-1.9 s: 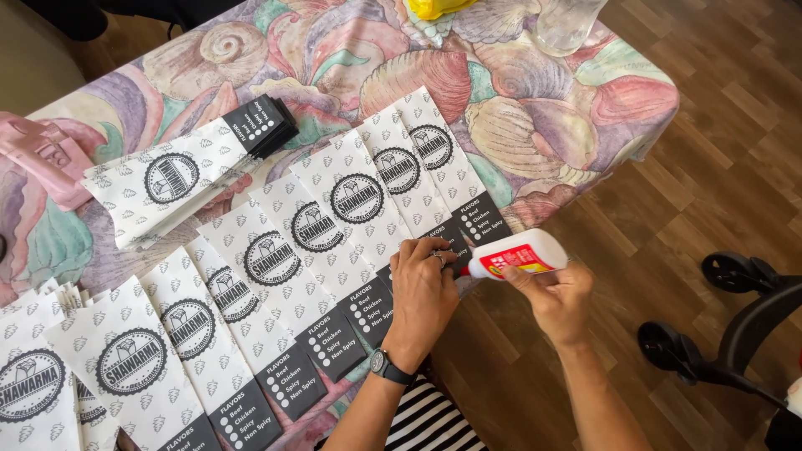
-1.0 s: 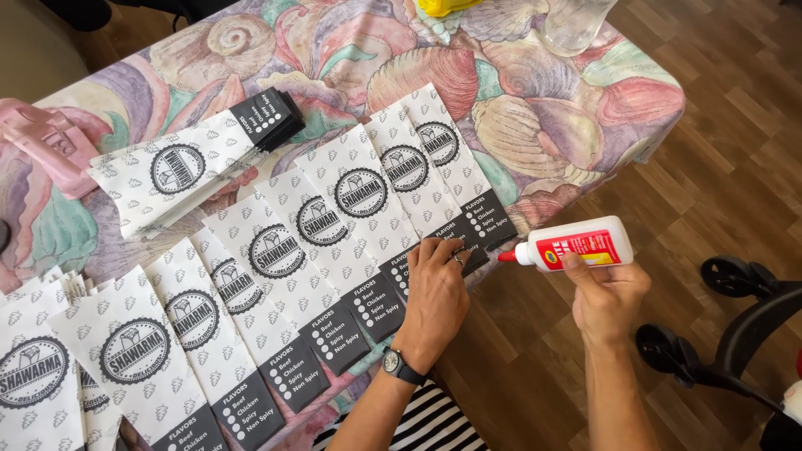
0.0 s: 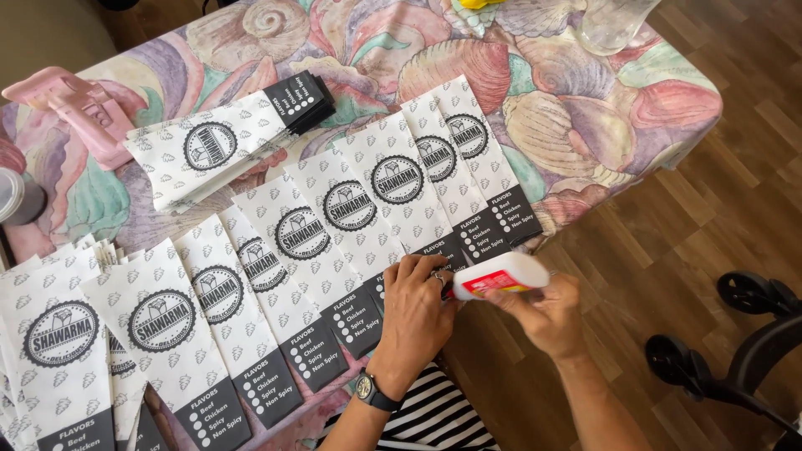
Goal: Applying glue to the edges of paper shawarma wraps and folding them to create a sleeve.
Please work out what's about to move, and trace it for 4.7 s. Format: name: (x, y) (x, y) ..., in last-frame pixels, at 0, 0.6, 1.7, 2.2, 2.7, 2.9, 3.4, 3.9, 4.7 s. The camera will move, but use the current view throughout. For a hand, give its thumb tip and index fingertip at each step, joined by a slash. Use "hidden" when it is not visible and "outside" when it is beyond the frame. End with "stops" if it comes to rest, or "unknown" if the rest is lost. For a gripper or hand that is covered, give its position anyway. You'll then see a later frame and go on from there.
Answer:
white glue bottle with red cap: (497, 278) (496, 277) (438, 306) (472, 294) (489, 285) (498, 284) (420, 316) (441, 304) (455, 299)
left hand: (459, 302)/(450, 283) (436, 285)/(451, 284) (406, 334)/(399, 301) (399, 314)/(399, 306) (384, 311)/(399, 306) (392, 307)/(401, 302) (365, 355)/(362, 329) (364, 344)/(361, 332) (362, 347)/(364, 327)
right hand: (487, 295)/(494, 277) (489, 294)/(496, 277) (427, 322)/(434, 310) (465, 310)/(470, 297) (481, 299)/(486, 284) (494, 299)/(500, 287) (412, 335)/(419, 322) (433, 320)/(440, 309) (453, 313)/(459, 299)

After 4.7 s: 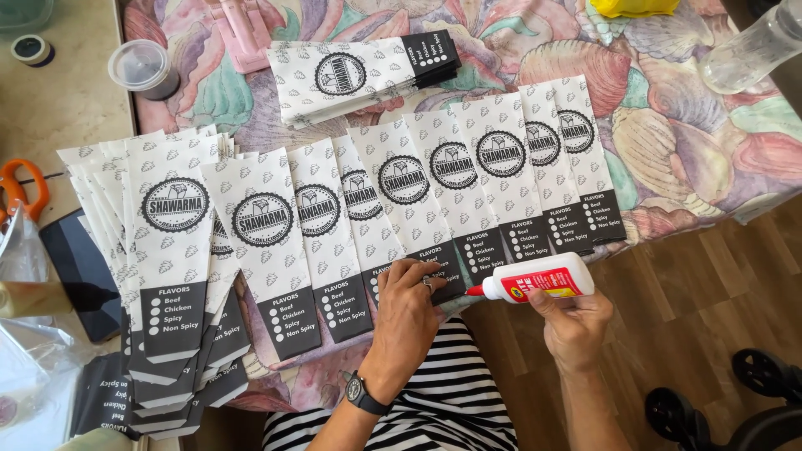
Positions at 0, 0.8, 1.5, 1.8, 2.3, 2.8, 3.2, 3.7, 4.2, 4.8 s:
white glue bottle with red cap: (536, 279) (433, 304) (443, 301) (485, 292) (389, 317) (426, 303) (390, 318) (394, 312) (316, 335) (335, 332)
left hand: (434, 301)/(442, 283) (397, 324)/(394, 301) (371, 309)/(393, 296) (374, 308)/(390, 296) (339, 350)/(341, 316) (344, 334)/(342, 318) (322, 325)/(340, 318) (287, 341)/(288, 331) (285, 365)/(286, 329) (274, 353)/(289, 331)
right hand: (533, 291)/(539, 281) (427, 320)/(432, 310) (439, 316)/(443, 301) (483, 303)/(490, 291) (385, 334)/(389, 319) (424, 316)/(427, 304) (387, 334)/(392, 319) (395, 329)/(401, 313) (317, 355)/(325, 335) (334, 347)/(343, 334)

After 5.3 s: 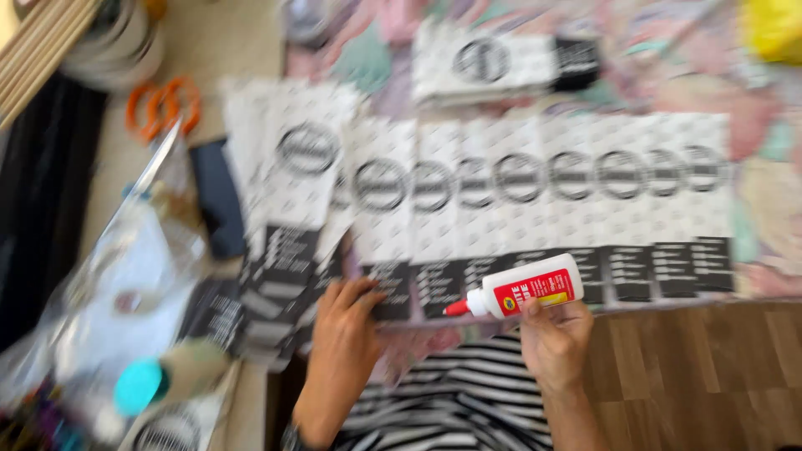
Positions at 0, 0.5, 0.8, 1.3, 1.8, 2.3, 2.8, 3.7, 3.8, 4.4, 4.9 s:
white glue bottle with red cap: (524, 288) (785, 301) outside outside stops
printed paper shawarma wrap: (709, 198) (709, 198) (709, 198) (737, 191) (723, 198) (725, 200) (723, 200) (705, 202) (706, 201) (739, 201) (741, 202)
left hand: (362, 325)/(382, 298) (441, 278)/(443, 274) (656, 279)/(657, 273) (707, 282)/(730, 273) (702, 291)/(716, 277) (710, 282)/(697, 297) (687, 285)/(707, 274) (682, 288)/(683, 278) (682, 291)/(684, 280) (715, 295)/(727, 285) (646, 296)/(681, 287)
right hand: (531, 303)/(531, 286) outside outside (761, 280)/(763, 263) (755, 297)/(758, 286) (764, 285)/(754, 287) (737, 271)/(762, 273) (722, 271)/(749, 272) (731, 270)/(753, 272) (783, 276)/(780, 262) (707, 299)/(710, 288)

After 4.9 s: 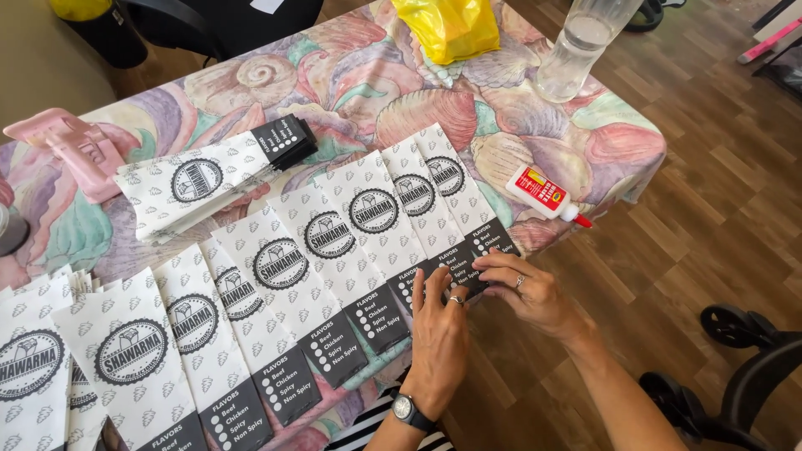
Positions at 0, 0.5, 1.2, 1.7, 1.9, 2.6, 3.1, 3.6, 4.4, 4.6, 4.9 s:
left hand: (443, 312)/(461, 289) (445, 311)/(458, 310) (457, 298)/(453, 294) (460, 296)/(453, 289) (459, 295)/(455, 291) (422, 327)/(424, 303) (421, 326)/(425, 322) (421, 319)/(415, 308) (425, 322)/(420, 316) (411, 322)/(417, 303) (438, 305)/(418, 302)
right hand: (486, 287)/(480, 279) (485, 276)/(484, 281) (472, 269)/(475, 263) (474, 268)/(471, 264) (461, 279)/(469, 265) (455, 305)/(444, 288) (459, 310)/(451, 310) (444, 300)/(449, 294) (439, 294)/(438, 288) stops

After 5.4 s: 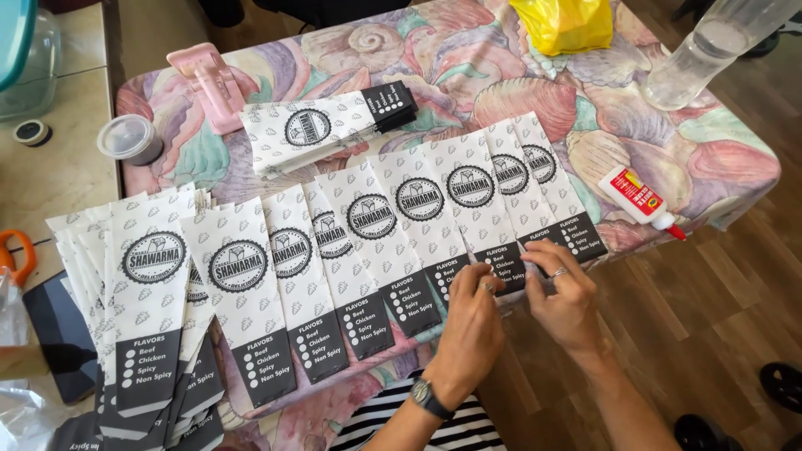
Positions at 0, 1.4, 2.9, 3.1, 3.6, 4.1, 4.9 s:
left hand: (477, 310)/(500, 286) (446, 316)/(449, 305) (444, 322)/(460, 296) (410, 337)/(426, 323) (391, 343)/(403, 339) (402, 329)/(404, 334) (411, 322)/(403, 312)
right hand: (537, 263)/(524, 255) (472, 300)/(478, 286) (489, 287)/(474, 282) (485, 289)/(470, 281) (443, 328)/(434, 321) (430, 316)/(441, 322) (430, 314)/(425, 307)

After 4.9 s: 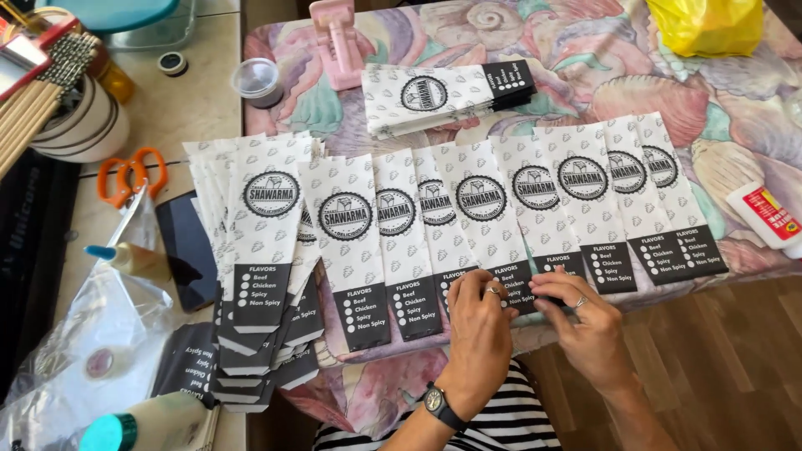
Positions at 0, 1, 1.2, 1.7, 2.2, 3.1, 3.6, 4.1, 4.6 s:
left hand: (506, 307)/(502, 295) (454, 330)/(457, 317) (461, 333)/(453, 329) (456, 320)/(448, 308) (479, 316)/(457, 301) (416, 341)/(418, 323) (404, 343)/(403, 345) (404, 337)/(402, 320) (409, 325)/(406, 312)
right hand: (536, 301)/(533, 293) (489, 330)/(483, 312) (497, 330)/(486, 318) (486, 312)/(488, 297) (487, 309)/(481, 300) (448, 339)/(440, 316) (444, 341)/(436, 336) (423, 328)/(425, 313) (435, 325)/(424, 310)

